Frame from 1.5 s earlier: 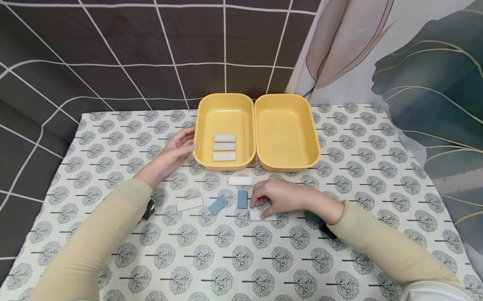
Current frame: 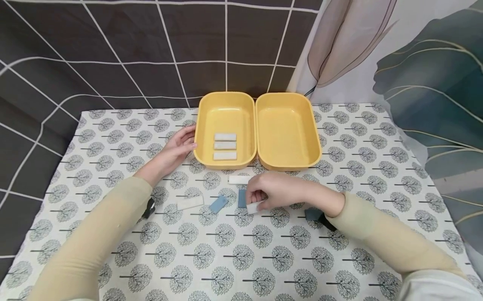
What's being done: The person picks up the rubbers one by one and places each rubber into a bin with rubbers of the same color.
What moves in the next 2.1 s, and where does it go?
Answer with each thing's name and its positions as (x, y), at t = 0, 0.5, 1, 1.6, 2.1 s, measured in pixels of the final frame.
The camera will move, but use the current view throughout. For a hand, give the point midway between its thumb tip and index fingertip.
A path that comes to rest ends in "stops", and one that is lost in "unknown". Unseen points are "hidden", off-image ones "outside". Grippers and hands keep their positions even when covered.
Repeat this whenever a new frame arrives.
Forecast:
white rubber eraser: (258, 207) (254, 183) (248, 151) (240, 132) (238, 126)
right hand: (257, 210) (255, 184) (248, 151) (239, 129) (236, 122)

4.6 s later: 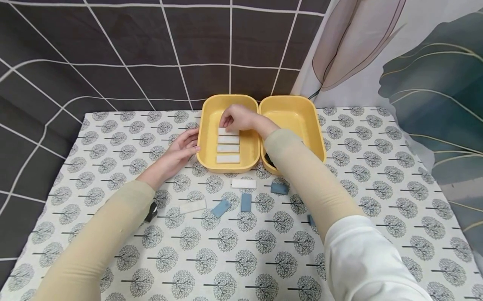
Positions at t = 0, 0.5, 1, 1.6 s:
right hand: (227, 128) (227, 128) (227, 125) (222, 117)

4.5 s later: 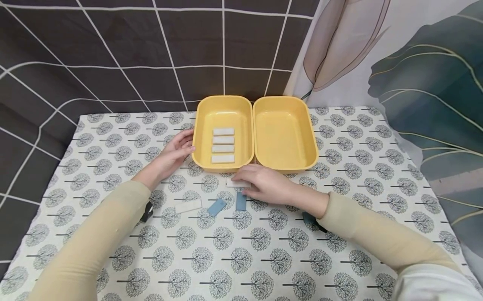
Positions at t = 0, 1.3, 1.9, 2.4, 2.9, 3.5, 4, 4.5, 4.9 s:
white rubber eraser: (239, 183) (238, 183) (238, 186) (239, 187) (236, 183) (237, 167) (236, 151) (234, 134) (231, 119)
right hand: (239, 188) (241, 184) (241, 187) (240, 189) (237, 185) (238, 167) (239, 151) (237, 133) (234, 116)

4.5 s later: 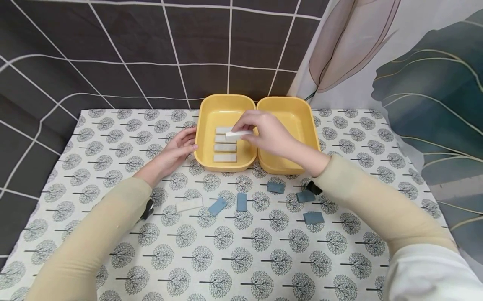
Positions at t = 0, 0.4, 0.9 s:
white rubber eraser: (239, 134) (236, 119) (233, 110)
right hand: (241, 133) (239, 116) (236, 107)

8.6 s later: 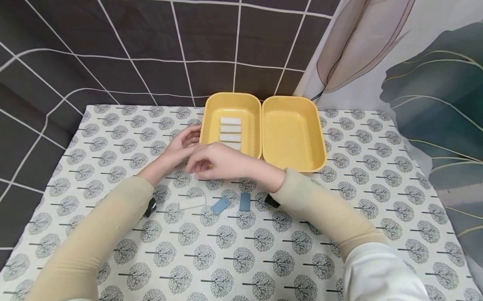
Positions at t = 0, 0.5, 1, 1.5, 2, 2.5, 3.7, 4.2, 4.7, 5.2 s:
white rubber eraser: (192, 202) (192, 202) (192, 202) (191, 203) (192, 203) (191, 205) (190, 194) (195, 174) (206, 151) (223, 125)
right hand: (194, 175) (188, 193) (190, 199) (193, 203) (193, 205) (192, 206) (191, 194) (196, 172) (207, 150) (224, 124)

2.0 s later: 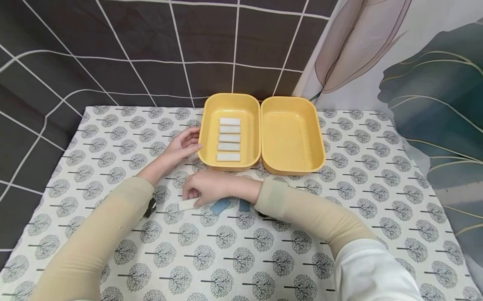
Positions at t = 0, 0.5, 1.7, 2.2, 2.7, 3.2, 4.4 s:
white rubber eraser: (191, 203) (190, 206) (189, 194) (194, 174) (204, 151) (222, 126) (239, 116)
right hand: (192, 205) (192, 207) (191, 194) (195, 173) (206, 150) (223, 125) (240, 114)

